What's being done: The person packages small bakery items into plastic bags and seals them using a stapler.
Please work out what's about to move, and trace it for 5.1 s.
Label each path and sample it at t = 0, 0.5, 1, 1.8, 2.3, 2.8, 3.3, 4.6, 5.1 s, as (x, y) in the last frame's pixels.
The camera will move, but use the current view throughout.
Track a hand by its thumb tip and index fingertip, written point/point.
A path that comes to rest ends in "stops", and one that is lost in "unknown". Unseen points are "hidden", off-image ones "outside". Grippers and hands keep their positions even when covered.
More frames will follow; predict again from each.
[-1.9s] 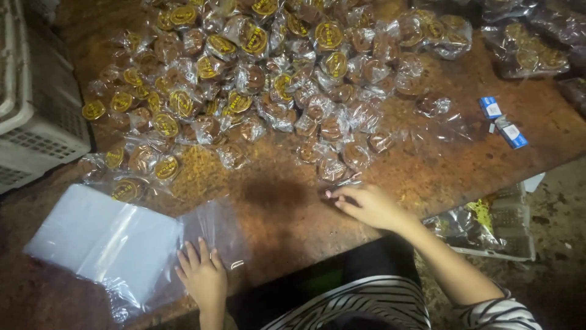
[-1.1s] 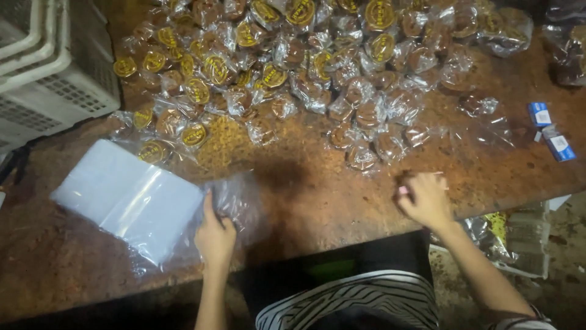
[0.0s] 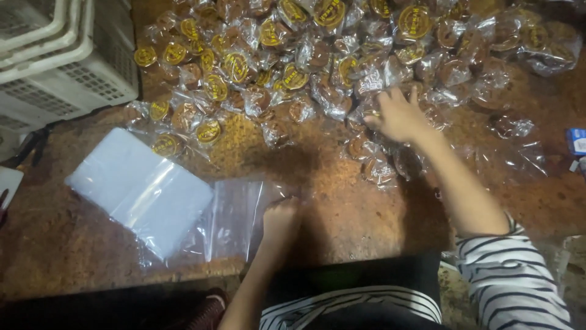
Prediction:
clear plastic bag: (256, 215) (261, 215) (285, 211) (302, 191) (290, 191) (296, 193) (284, 181) (287, 170) (280, 178)
wrapped round pastry with yellow label: (377, 116) (329, 191) (354, 234) (320, 201) (304, 205) (306, 206) (319, 203) (294, 197) (294, 197)
wrapped round pastry with yellow label: hidden hidden hidden hidden hidden hidden hidden (468, 71) (386, 144)
left hand: (301, 206)/(294, 211) (302, 221)/(299, 229) (329, 237)/(313, 221) (333, 238)/(336, 236) (290, 226)/(270, 216) (258, 168)/(237, 158) (320, 209)/(307, 182) (339, 231)/(353, 226) (338, 232)/(339, 227)
right hand: (361, 122)/(378, 107) (319, 197)/(319, 183) (352, 219)/(324, 224) (331, 193)/(327, 196) (300, 201)/(303, 182) (311, 202)/(303, 186) (313, 210)/(316, 196) (467, 83)/(481, 80) (372, 155)/(369, 138)

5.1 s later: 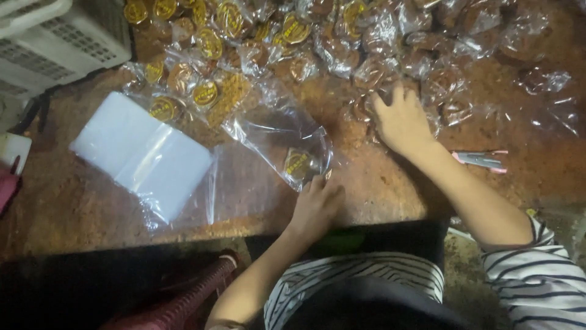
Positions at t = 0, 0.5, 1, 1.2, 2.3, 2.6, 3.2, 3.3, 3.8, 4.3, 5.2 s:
clear plastic bag: (279, 142) (279, 145) (287, 151) (287, 143) (319, 152) (325, 151) (321, 149) (319, 149) (312, 152) (314, 146) (324, 163)
wrapped round pastry with yellow label: (298, 165) (298, 165) (298, 165) (298, 165) hidden hidden (287, 128) (284, 121) hidden hidden (269, 128)
wrapped round pastry with yellow label: (389, 99) (355, 190) (314, 172) (306, 164) (308, 128) (309, 118) (289, 108) stops
left hand: (339, 198)/(340, 192) (333, 192)/(342, 172) (339, 191)/(350, 170) (341, 204)/(351, 199) (324, 142)/(326, 115) (317, 112)/(322, 104) (279, 105)/(281, 100) (287, 110)/(281, 112) (285, 112)/(274, 86) (299, 112)/(303, 99) (336, 77)/(330, 76)
right hand: (379, 116)/(376, 97) (355, 179)/(353, 166) (339, 174)/(350, 155) (331, 166)/(343, 146) (324, 160)/(326, 155) (323, 148)/(332, 144) (314, 152)/(312, 143) (303, 154)/(303, 142) (297, 162)/(290, 152) (336, 191)/(324, 181) (358, 103)/(365, 92)

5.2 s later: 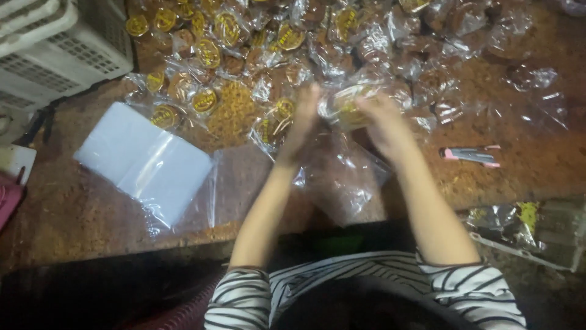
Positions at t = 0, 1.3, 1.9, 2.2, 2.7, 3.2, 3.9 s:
clear plastic bag: (320, 160) (301, 160) (293, 165) (300, 162) (297, 159) (301, 151) (299, 151)
wrapped round pastry with yellow label: (353, 105) (326, 186) (296, 152) (299, 147) (293, 144) (299, 138) hidden
left hand: (328, 76)/(324, 77) (345, 206)/(356, 196) (346, 228)/(328, 230) (302, 143)/(303, 121) (292, 150)/(295, 123) (288, 151)/(290, 126) (307, 138)/(314, 123)
right hand: (351, 102)/(358, 91) (354, 172)/(351, 168) (306, 142)/(318, 140) (323, 166)/(332, 163) (306, 171)/(316, 171) (321, 155)/(319, 142) (301, 157)/(307, 142)

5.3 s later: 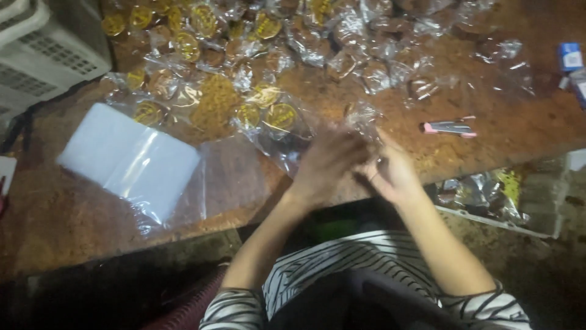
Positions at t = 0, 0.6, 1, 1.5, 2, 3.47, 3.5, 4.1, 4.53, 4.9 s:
clear plastic bag: (288, 138) (300, 145) (297, 144) (293, 140) (292, 137) (291, 137) (290, 137) (300, 135) (300, 135) (298, 130)
wrapped round pastry with yellow label: (368, 156) (393, 161) (393, 194) (312, 146) (316, 128) hidden hidden (301, 115) stops
wrapped round pastry with yellow label: hidden hidden hidden hidden hidden hidden hidden outside outside (390, 103)
left hand: (351, 143)/(349, 137) (364, 190)/(363, 172) (343, 180)/(334, 170) (337, 190)/(344, 175) (296, 111)/(297, 89) (320, 151)/(320, 109) (320, 152)/(319, 109) (299, 31)/outside (303, 15)/(297, 34) (341, 119)/(334, 108)
right hand: (370, 147)/(365, 125) (394, 178)/(402, 147) (402, 188)/(374, 170) (318, 138)/(322, 122) (313, 133)/(333, 128) (346, 168)/(334, 156) (362, 170)/(347, 162) outside outside (378, 111)/(405, 74)

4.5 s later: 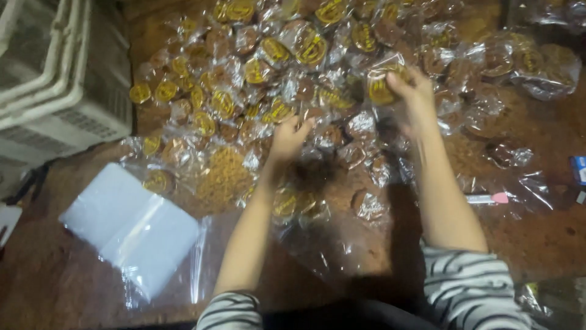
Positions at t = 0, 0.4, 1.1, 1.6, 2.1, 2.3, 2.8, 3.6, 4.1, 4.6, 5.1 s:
clear plastic bag: (307, 229) (305, 225) (305, 228) (301, 227) (299, 219) (299, 215) (298, 222) (299, 216) (296, 219) (283, 216) (322, 235)
wrapped round pastry with yellow label: (385, 82) (402, 217) (366, 253) (318, 252) (309, 246) (305, 235) (310, 241) (320, 227) hidden hidden hidden
left hand: (318, 121)/(311, 134) (350, 231)/(343, 209) (363, 281)/(365, 253) (344, 281)/(340, 272) (336, 294)/(330, 305) (337, 295)/(335, 302) (302, 252)/(296, 237) (331, 271)/(299, 217) (320, 262)/(297, 218) (290, 251)/(239, 240) (319, 288)/(301, 242)
right hand: (379, 82)/(392, 72) (389, 222)/(418, 191) (366, 239)/(367, 235) (322, 266)/(322, 223) (320, 243)/(333, 247) (318, 242)/(326, 240) (319, 256)/(320, 254) (312, 236)/(324, 235) (334, 292)/(314, 242) (280, 250)/(288, 240) (337, 286)/(345, 215)

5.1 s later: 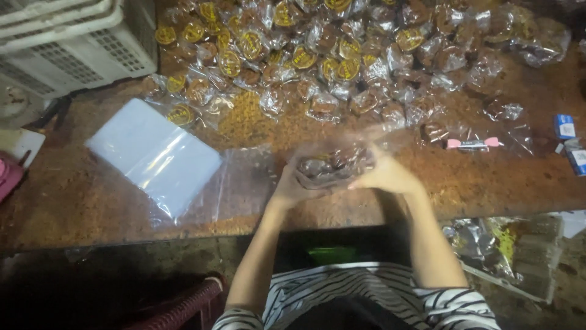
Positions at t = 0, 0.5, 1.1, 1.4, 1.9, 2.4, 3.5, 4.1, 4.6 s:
pink and grey stapler: (472, 144) (472, 144) (472, 144) (472, 144) (472, 144) (472, 144) (472, 144) (467, 140) (370, 187)
clear plastic bag: (334, 163) (345, 141) (322, 146) (326, 149) (337, 160) (341, 164) (336, 173) (345, 170) (339, 181)
left hand: (332, 200)/(318, 163) (342, 149)/(337, 148) (328, 149)/(322, 144) (320, 141)/(312, 149) (336, 158)/(333, 164) (344, 162)/(341, 155) (325, 177)/(323, 174) (316, 175)/(325, 177) (330, 198)/(336, 182)
right hand: (348, 198)/(358, 143) (373, 130)/(396, 110) (338, 155)/(336, 152) (334, 154)/(336, 155) (344, 158)/(355, 139) (353, 158)/(346, 152) (354, 180)/(349, 176) (458, 146)/(467, 153) (349, 168)/(358, 178)

